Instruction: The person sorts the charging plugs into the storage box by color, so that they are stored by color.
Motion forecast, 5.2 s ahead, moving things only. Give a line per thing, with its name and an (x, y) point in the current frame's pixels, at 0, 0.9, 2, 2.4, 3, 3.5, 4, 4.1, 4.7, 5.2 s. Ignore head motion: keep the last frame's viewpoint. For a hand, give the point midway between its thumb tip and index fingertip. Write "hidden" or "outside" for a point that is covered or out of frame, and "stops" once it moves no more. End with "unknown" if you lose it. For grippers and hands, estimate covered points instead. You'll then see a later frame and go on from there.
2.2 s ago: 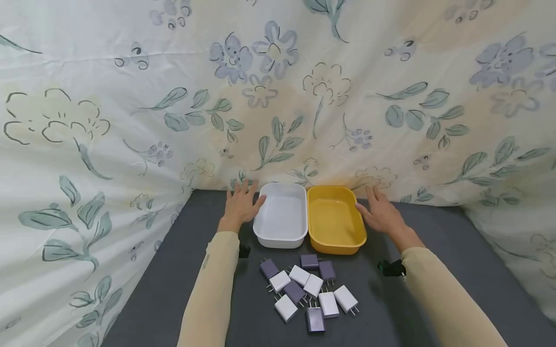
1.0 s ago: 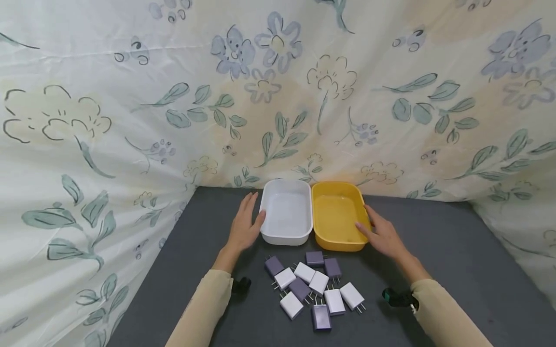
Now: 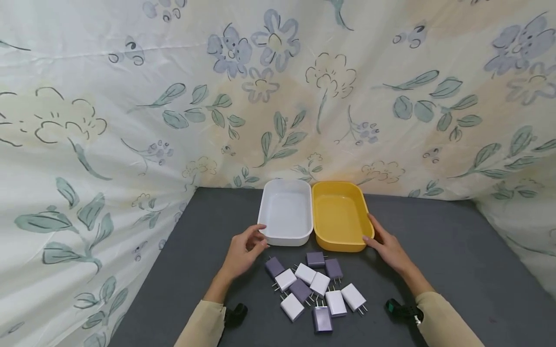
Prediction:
purple charging plug: (275, 266) (275, 266) (274, 266) (273, 266) (272, 260) (273, 257) (276, 249) (277, 247) (288, 234) (299, 224)
left hand: (267, 235) (276, 263) (276, 265) (275, 263) (273, 258) (273, 254) (276, 246) (277, 244) (289, 231) (299, 221)

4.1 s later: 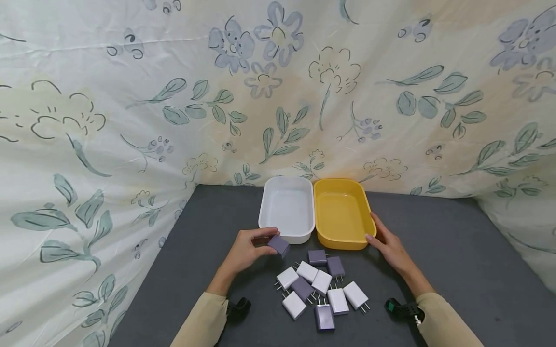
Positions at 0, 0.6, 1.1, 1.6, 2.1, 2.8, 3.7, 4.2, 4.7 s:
purple charging plug: (279, 245) (291, 232) (301, 221) (307, 214) (317, 213) (328, 217) (334, 218) (335, 218) (333, 226)
left hand: (279, 242) (292, 229) (302, 218) (308, 211) (319, 210) (330, 214) (336, 214) stops

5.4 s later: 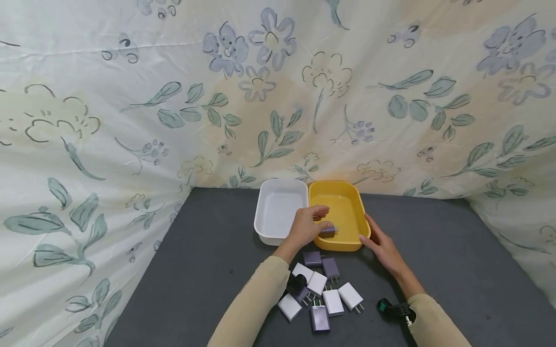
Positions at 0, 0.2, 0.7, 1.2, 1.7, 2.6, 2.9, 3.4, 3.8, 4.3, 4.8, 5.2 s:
left hand: (334, 217) (335, 218) (331, 223) (322, 230) (316, 238) (298, 255) (294, 262) (288, 270) (287, 274) (286, 277) (286, 276) (284, 272)

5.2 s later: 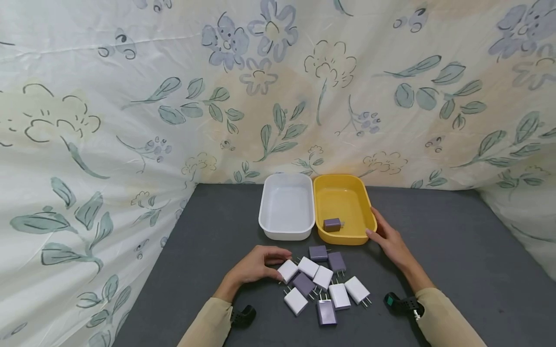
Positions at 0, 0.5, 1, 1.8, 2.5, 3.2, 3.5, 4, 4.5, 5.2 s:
white charging plug: (288, 271) (285, 259) (285, 252) (282, 238) (277, 222) (274, 212) (273, 210) (273, 208) (284, 227) (284, 227)
left hand: (289, 268) (285, 256) (284, 248) (280, 235) (275, 220) (273, 211) (272, 207) (272, 206) (269, 206) (284, 213)

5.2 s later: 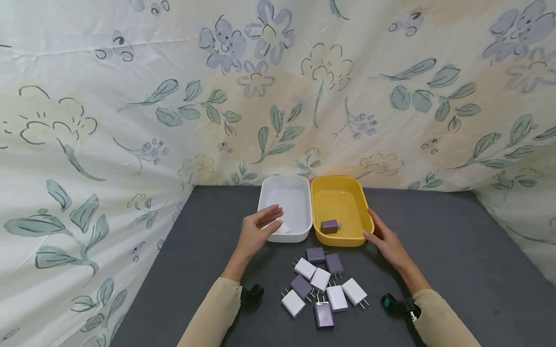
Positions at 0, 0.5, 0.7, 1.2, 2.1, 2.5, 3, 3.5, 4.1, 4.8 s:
left hand: (282, 215) (285, 225) (288, 233) (298, 252) (304, 262) (305, 264) (305, 264) (305, 264) (303, 262) (302, 255)

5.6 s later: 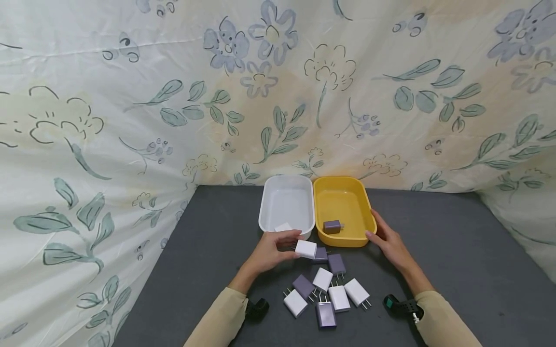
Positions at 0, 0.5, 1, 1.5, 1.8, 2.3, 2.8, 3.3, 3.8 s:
white charging plug: (306, 250) (303, 238) (300, 230) (298, 223) (298, 221) stops
left hand: (303, 245) (298, 234) (295, 226) (294, 220) (293, 218) (294, 215) (298, 212) (299, 213) (303, 216)

